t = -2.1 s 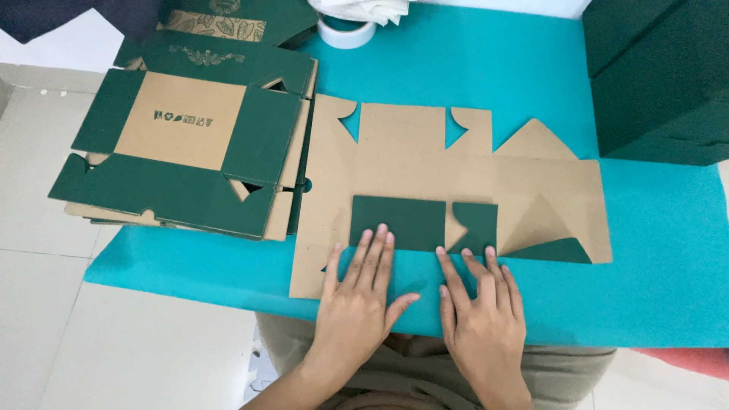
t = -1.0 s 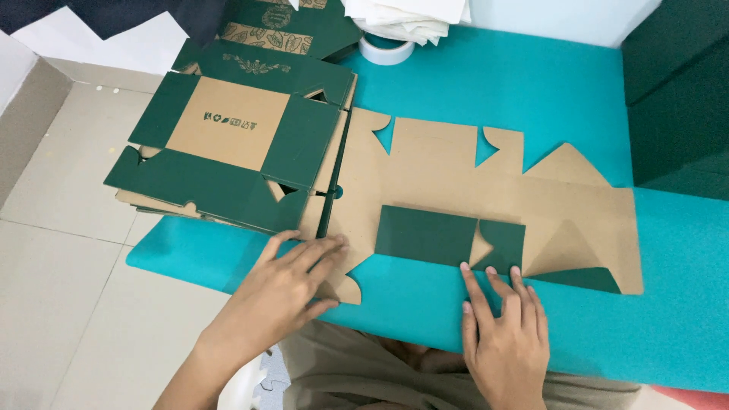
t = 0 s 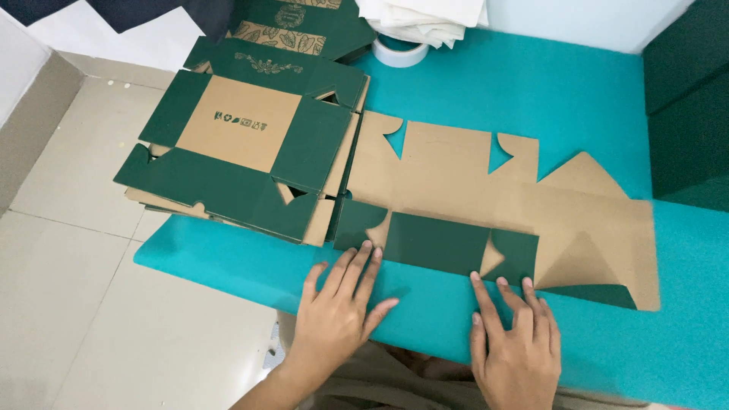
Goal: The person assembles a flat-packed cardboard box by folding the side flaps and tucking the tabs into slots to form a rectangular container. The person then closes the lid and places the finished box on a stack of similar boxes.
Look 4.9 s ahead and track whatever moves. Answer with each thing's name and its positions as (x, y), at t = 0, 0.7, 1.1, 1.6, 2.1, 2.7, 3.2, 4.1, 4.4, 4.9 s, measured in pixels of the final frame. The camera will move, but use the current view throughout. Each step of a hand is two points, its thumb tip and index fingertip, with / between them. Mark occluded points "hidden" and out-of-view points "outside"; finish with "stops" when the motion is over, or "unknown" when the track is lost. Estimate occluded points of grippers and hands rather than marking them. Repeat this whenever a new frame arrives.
green and brown cardboard box: (503, 211) (505, 212) (504, 209) (512, 213) (537, 217) (516, 225) (491, 234) (473, 241) (503, 247) (452, 204)
left hand: (398, 298)/(378, 250) (380, 290)/(357, 246) (365, 280)/(345, 249) (396, 296)/(337, 241) (409, 237)/(405, 193) (501, 379)/(476, 271) (420, 306)/(423, 251) (388, 349)/(413, 332) (401, 326)/(417, 326) (327, 242)/(344, 229)
right hand: (476, 315)/(476, 278) (477, 315)/(477, 278) (476, 314)/(477, 277) (478, 315)/(478, 277) (598, 321)/(611, 302) (575, 316)/(586, 283) (550, 339)/(548, 304) (652, 231)/(640, 217) (694, 300)/(681, 281) (610, 314)/(604, 290)

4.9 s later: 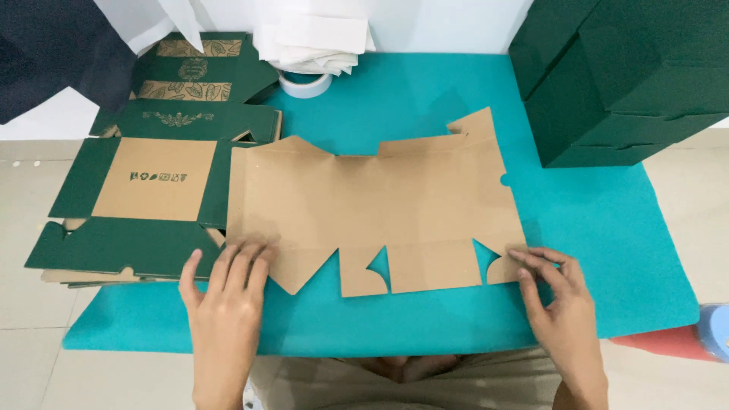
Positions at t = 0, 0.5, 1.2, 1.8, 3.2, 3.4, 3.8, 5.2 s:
green and brown cardboard box: (370, 207) (368, 202) (361, 200) (358, 198) (363, 200) (364, 200) (362, 197) (389, 215)
left hand: (261, 269)/(275, 253) (415, 310)/(393, 243) (407, 300)/(393, 240) (406, 299)/(393, 239) (408, 299)/(391, 250) (406, 298)/(387, 236) (414, 299)/(399, 246) (433, 304)/(434, 242)
right hand: (525, 270)/(516, 251) (509, 291)/(504, 244) (502, 222)/(515, 204) (499, 252)/(499, 224) (502, 268)/(483, 254) (505, 267)/(483, 248) (480, 272)/(479, 228) (492, 289)/(495, 257)

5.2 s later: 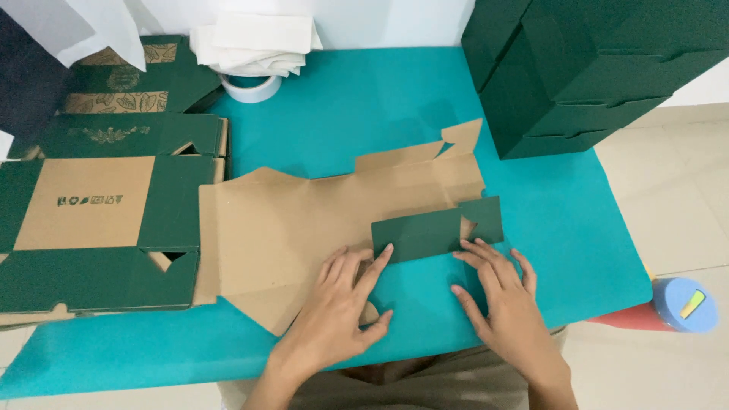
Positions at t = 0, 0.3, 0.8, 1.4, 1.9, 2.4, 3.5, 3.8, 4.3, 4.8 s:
left hand: (394, 310)/(391, 247) (398, 300)/(382, 246) (397, 309)/(381, 248) (396, 307)/(380, 246) (397, 308)/(379, 247) (356, 327)/(328, 302) (369, 303)/(350, 261) (354, 305)/(345, 264) (250, 311)/(258, 283) (251, 270)/(253, 256)
right hand: (453, 289)/(454, 256) (450, 290)/(453, 249) (436, 281)/(439, 248) (416, 286)/(421, 250) (396, 293)/(398, 256) (388, 292)/(377, 261) (391, 287)/(369, 263) (380, 292)/(360, 265) (345, 303)/(332, 270) (344, 304)/(316, 274)

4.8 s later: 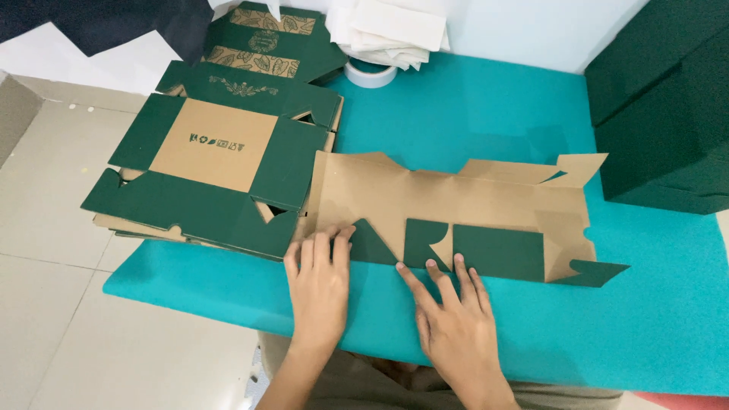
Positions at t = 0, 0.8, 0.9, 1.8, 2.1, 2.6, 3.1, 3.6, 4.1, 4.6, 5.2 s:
left hand: (343, 245)/(348, 232) (381, 301)/(361, 251) (377, 296)/(356, 249) (484, 277)/(493, 215) (490, 262)/(491, 246) (495, 268)/(493, 260) (493, 274)/(488, 268) (492, 275)/(484, 270) (499, 281)/(492, 259) (425, 271)/(412, 251) (428, 276)/(435, 277)
right hand: (419, 302)/(401, 265) (418, 301)/(399, 263) (419, 301)/(400, 263) (612, 282)/(641, 269) (608, 284)/(600, 278) (583, 267)/(595, 279) (571, 276)/(567, 268) (556, 273)/(555, 271) (543, 280)/(552, 266) (546, 282)/(550, 268) (552, 279)/(551, 271)

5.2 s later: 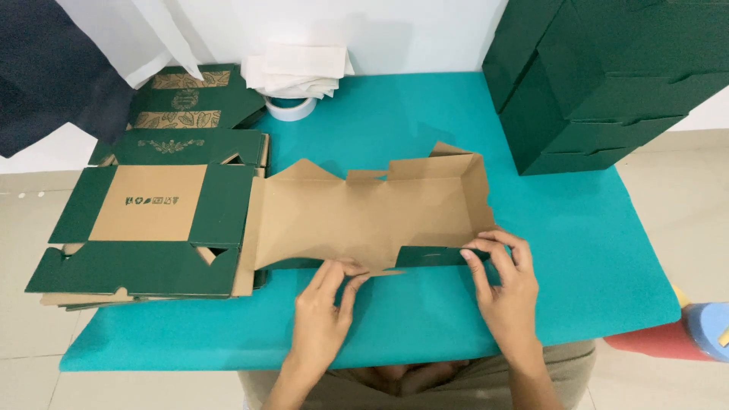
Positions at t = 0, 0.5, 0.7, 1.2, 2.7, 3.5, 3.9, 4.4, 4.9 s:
green and brown cardboard box: (369, 216) (355, 209) (352, 211) (349, 213) (373, 199) (377, 191) (389, 185) (420, 210) (419, 206)
left hand: (358, 276)/(364, 275) (381, 264)/(378, 257) (378, 265)/(377, 257) (365, 264)/(384, 262) (399, 278)/(395, 257) (397, 266)/(390, 236) (343, 211)/(346, 186) (359, 214)/(370, 199) (371, 287)/(360, 286)
right hand: (469, 253)/(469, 247) (442, 265)/(437, 256) (435, 265)/(432, 261) (436, 266)/(428, 264) (442, 277)/(450, 248) (490, 194)/(473, 174) (428, 309)/(429, 264) (360, 346)/(371, 296) (442, 268)/(440, 239)

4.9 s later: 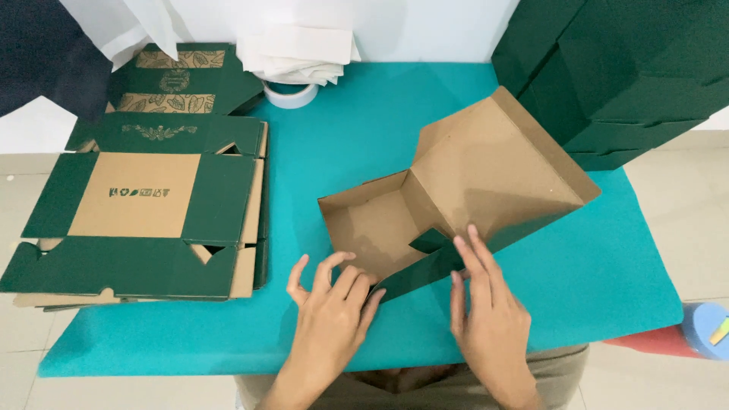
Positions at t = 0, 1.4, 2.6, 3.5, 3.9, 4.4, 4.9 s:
green and brown cardboard box: (433, 210) (438, 224) stops
left hand: (379, 294)/(367, 293) (399, 310)/(390, 302) (401, 309)/(392, 302) (402, 309)/(384, 301) (392, 330)/(393, 324) (359, 324)/(352, 322) (374, 318)/(385, 309)
right hand: (456, 276)/(455, 246) (464, 289)/(468, 281) (452, 293)/(436, 289) (432, 305)/(418, 289) (437, 296)/(422, 283) (423, 302)/(429, 300) (424, 305)/(428, 299)

